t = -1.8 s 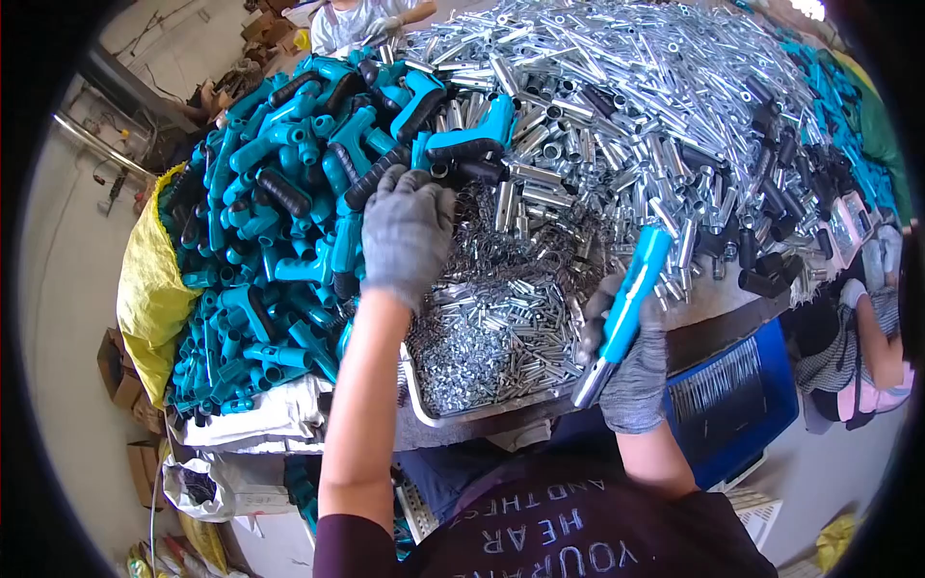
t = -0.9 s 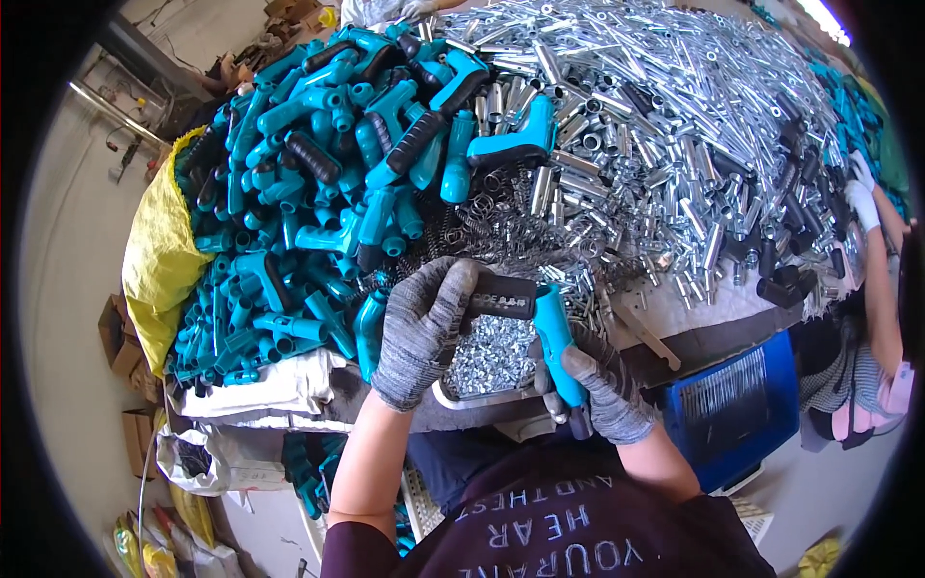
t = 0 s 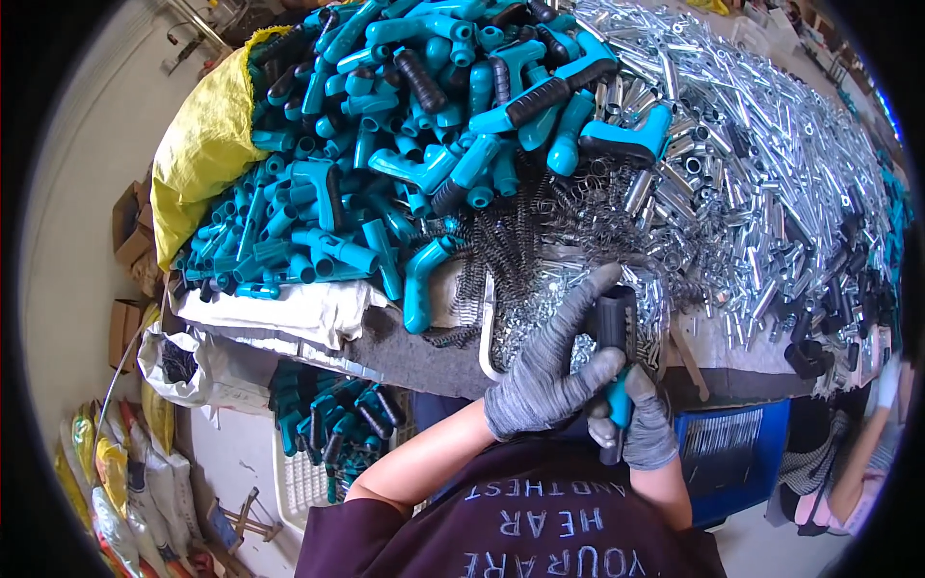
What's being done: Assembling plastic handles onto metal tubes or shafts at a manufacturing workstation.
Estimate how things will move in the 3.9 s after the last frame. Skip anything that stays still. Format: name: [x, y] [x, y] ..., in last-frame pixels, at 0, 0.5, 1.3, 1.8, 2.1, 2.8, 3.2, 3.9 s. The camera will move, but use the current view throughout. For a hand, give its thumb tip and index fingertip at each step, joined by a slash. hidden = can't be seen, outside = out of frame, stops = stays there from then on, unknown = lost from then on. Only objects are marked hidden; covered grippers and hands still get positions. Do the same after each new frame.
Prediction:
teal housing with metal tube: [617, 402] [603, 386] [599, 392] [607, 378] [597, 379] [600, 390] [594, 394] [646, 409]
black ribbed grip sleeve: [614, 321] [601, 333] [578, 363] [584, 347] [575, 346] [577, 359] [569, 369] [632, 368]
teal pistol-grip handle: [418, 277] [418, 277] [418, 277] [433, 260] [429, 260] [501, 268] [525, 291] [607, 278]
left hand: [615, 353]/[597, 272] [475, 247]/[473, 236] [522, 315]/[524, 295] [448, 282]/[416, 275] [447, 281]/[394, 265] [463, 297]/[461, 242] [553, 328]/[518, 267] [420, 243]/[517, 259]
right hand: [634, 370]/[599, 356] [612, 343]/[580, 333] [575, 386]/[567, 350] [572, 373]/[583, 342] [565, 370]/[575, 343] [569, 382]/[576, 351] [563, 390]/[561, 358] [661, 374]/[585, 386]

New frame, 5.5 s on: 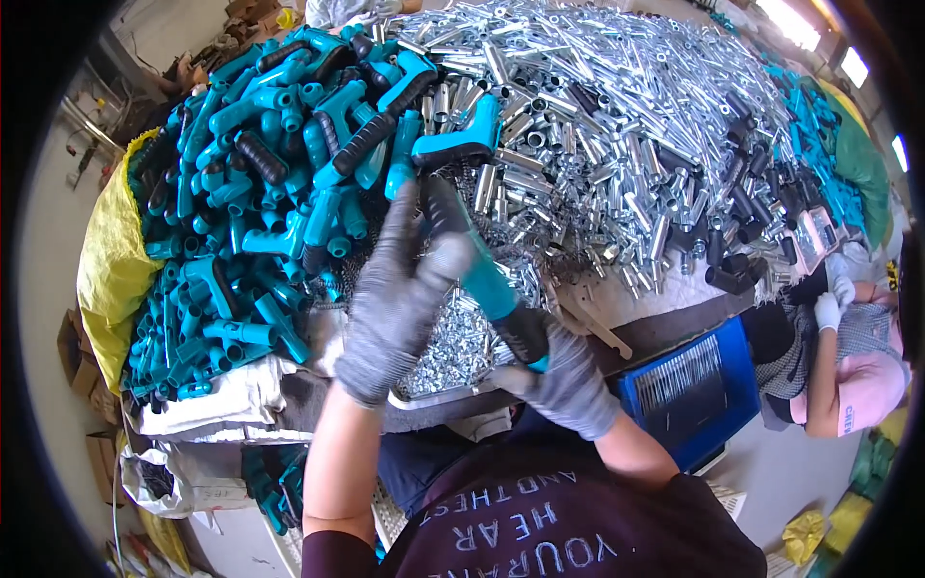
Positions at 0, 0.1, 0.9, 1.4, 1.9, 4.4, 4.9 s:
teal housing with metal tube: [539, 363] [521, 376] [621, 356] [612, 342] [583, 353] [577, 325] [575, 345]
black ribbed grip sleeve: [522, 334] [508, 343] [690, 378] [685, 353] [655, 344] [652, 282] [631, 277]
teal pistol-grip handle: [462, 243] [461, 231] [743, 388] [723, 357] [694, 332] [709, 242] [664, 229]
short metal nozzle tip: hidden hidden hidden [517, 325] [485, 368] [514, 360] [504, 406]
left hand: [459, 237]/[408, 192] [508, 250]/[441, 181] [498, 196]/[494, 194] [532, 341]/[528, 318] [500, 387]/[487, 345] [520, 378]/[495, 367] [539, 420]/[530, 456]
right hand: [496, 376]/[507, 329] [479, 377]/[495, 332] [598, 365]/[583, 320] [576, 352]/[576, 316] [551, 371]/[537, 337] [533, 324]/[546, 322] [548, 352]/[534, 351]

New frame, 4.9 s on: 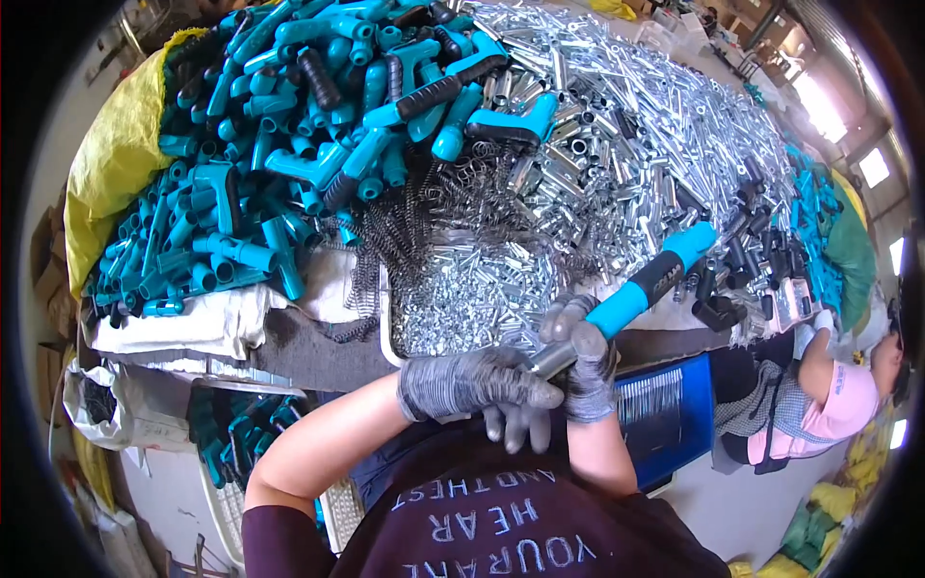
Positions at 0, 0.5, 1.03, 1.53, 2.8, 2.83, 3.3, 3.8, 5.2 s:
teal housing with metal tube: [597, 327] [597, 330] [597, 377] [482, 390] hidden hidden hidden hidden hidden
black ribbed grip sleeve: [658, 276] [665, 286] [669, 344] [511, 393] hidden hidden hidden hidden hidden
teal pistol-grip handle: [692, 243] [710, 253] [731, 314] [554, 400] hidden hidden hidden hidden hidden
left hand: [561, 386]/[539, 425] [526, 378]/[510, 369] [535, 403]/[528, 385] [467, 405]/[472, 394] [494, 393]/[494, 370] [504, 399]/[506, 377] [497, 439]/[506, 416] [490, 463]/[498, 439] [232, 338]/[236, 333]
right hand: [573, 328]/[556, 326] [572, 326]/[563, 324] [562, 375]/[558, 363] [539, 418]/[548, 410] [492, 389]/[491, 372] [493, 393]/[491, 376] [464, 428]/[463, 411] [473, 417]/[460, 406] [472, 402]/[461, 388]

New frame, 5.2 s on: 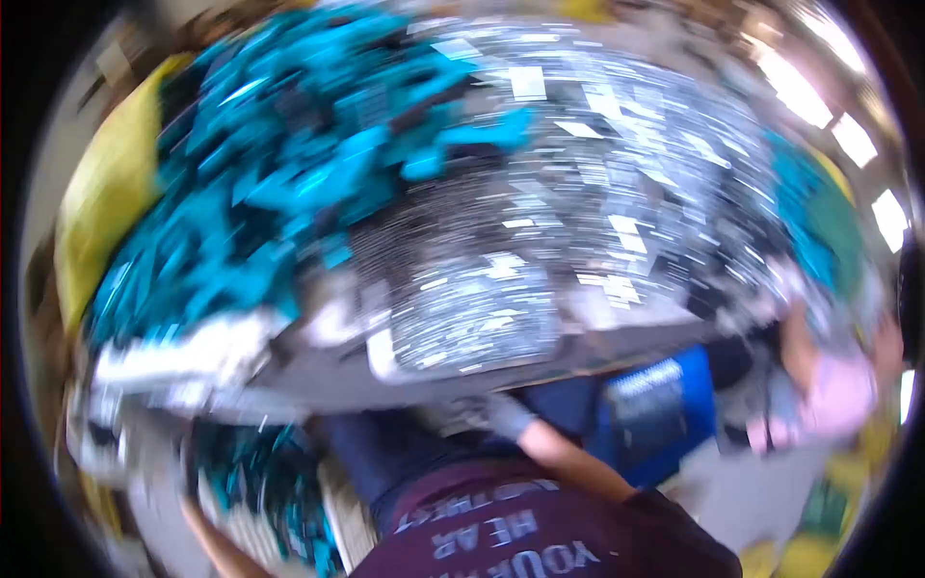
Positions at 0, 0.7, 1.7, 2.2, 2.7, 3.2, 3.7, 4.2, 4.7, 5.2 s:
stepped metal sleeve: hidden hidden hidden hidden hidden hidden hidden hidden [487, 350] [410, 340]
slim metal tube: hidden hidden hidden hidden hidden hidden hidden [691, 194] [540, 334] [447, 356]
left hand: [228, 367]/[232, 363] [377, 347]/[336, 309] [374, 363]/[372, 346] [412, 352]/[387, 319] [419, 359]/[378, 320] [421, 363]/[387, 324] [464, 373]/[449, 345] [451, 359]/[448, 340] [466, 377]/[462, 345] [422, 350]/[397, 311]
right hand: [470, 414]/[458, 402] [450, 378]/[441, 386] [441, 387]/[443, 380] [452, 378]/[455, 372] [587, 395]/[570, 391] [620, 217]/[616, 211] [663, 198]/[669, 184] [677, 230]/[659, 231] [478, 361]/[475, 317] [458, 369]/[441, 343]

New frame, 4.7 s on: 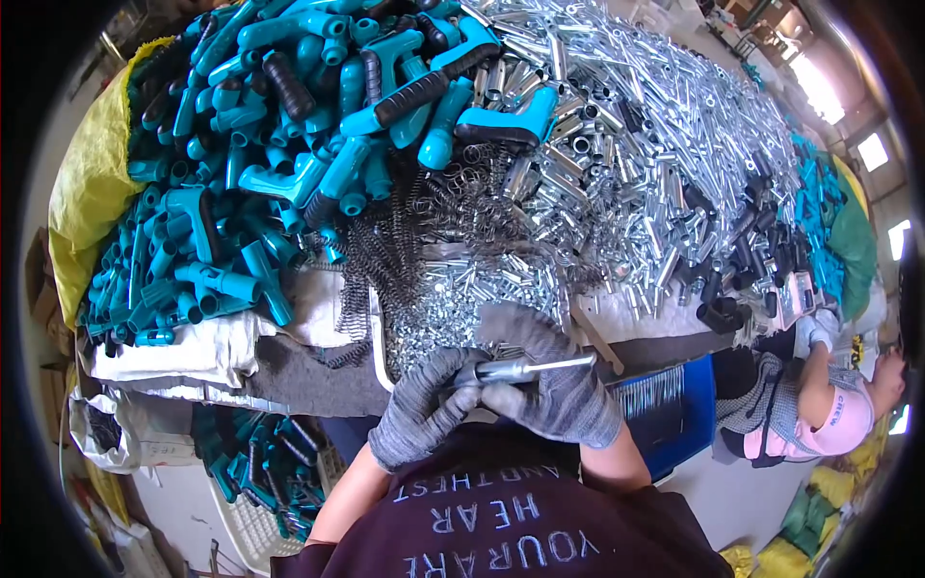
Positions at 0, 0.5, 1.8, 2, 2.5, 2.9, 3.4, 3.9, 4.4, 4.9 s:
stepped metal sleeve: [499, 371] [415, 365] [437, 338] [438, 334] [497, 251] [482, 222] [543, 244] [531, 372] [471, 340] [455, 346]
slim metal tube: [558, 364] [456, 384] hidden hidden hidden hidden hidden hidden hidden hidden
metal end cap: hidden hidden hidden hidden [531, 222] [502, 185] [569, 239] [560, 372] [483, 325] [468, 329]
left hand: [474, 396]/[472, 359] [429, 387]/[402, 334] [435, 355]/[428, 353] [433, 352]/[425, 349] [514, 292]/[481, 237] [517, 247]/[496, 244] [528, 259]/[513, 245] [543, 397]/[533, 354] [478, 357]/[465, 350] [471, 358]/[454, 354]
right hand: [489, 389]/[489, 337] [466, 397]/[449, 360] [596, 166]/[608, 153] [601, 186]/[607, 165] [567, 253]/[559, 224] [575, 282]/[561, 254] [629, 314]/[613, 289] [551, 376]/[535, 371] [630, 412]/[626, 413] [604, 397]/[606, 393]

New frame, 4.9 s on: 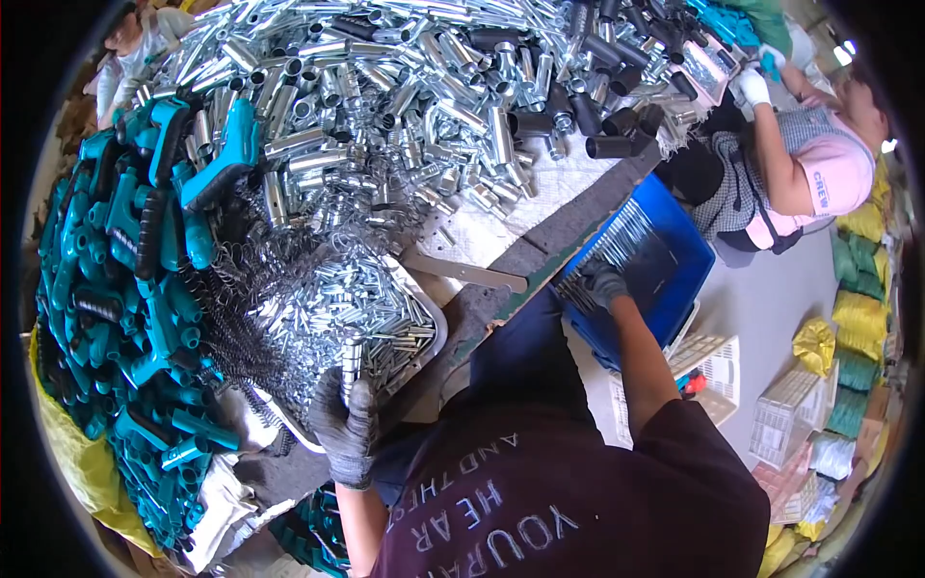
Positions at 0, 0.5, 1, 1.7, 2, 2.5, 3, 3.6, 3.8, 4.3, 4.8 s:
stepped metal sleeve: [351, 368] [393, 364] [344, 386] [356, 389] [355, 390] [352, 384] [353, 380] [352, 377] [374, 348] hidden hidden
metal end cap: [353, 345] [402, 327] [345, 351] [366, 367] [365, 366] [361, 359] [361, 357] [360, 351] [379, 326] hidden hidden
thin steel pin rod: hidden [502, 327] [364, 354] [396, 313] [390, 318] [377, 325] [373, 326] [373, 326] hidden hidden hidden
teal branched plastic housing: [147, 368] [147, 368] [147, 368] [147, 368] [147, 368] [147, 368] [147, 368] [147, 368] [147, 368] [158, 327] [168, 389]
teal housing with black grip: [162, 332] [162, 332] [162, 332] [162, 332] [162, 332] [162, 332] [162, 332] [162, 332] [162, 332] [162, 332] [154, 350]
left hand: [366, 375]/[362, 372] [412, 384]/[405, 370] [362, 404]/[361, 392] [344, 416]/[354, 408] [357, 416]/[350, 400] [355, 411]/[345, 395] [353, 406]/[349, 393] [354, 394]/[355, 374] [371, 363]/[373, 345] [394, 345]/[384, 313] [374, 349]/[371, 328]
right hand: [596, 281]/[596, 275] [508, 309]/[499, 306] [359, 341]/[369, 338] [412, 266]/[413, 260] [396, 278]/[397, 281] [389, 270]/[391, 270] [359, 334]/[363, 314] [375, 300]/[375, 280] [356, 189]/[365, 152] [193, 341]/[182, 330] [190, 376]/[170, 355]

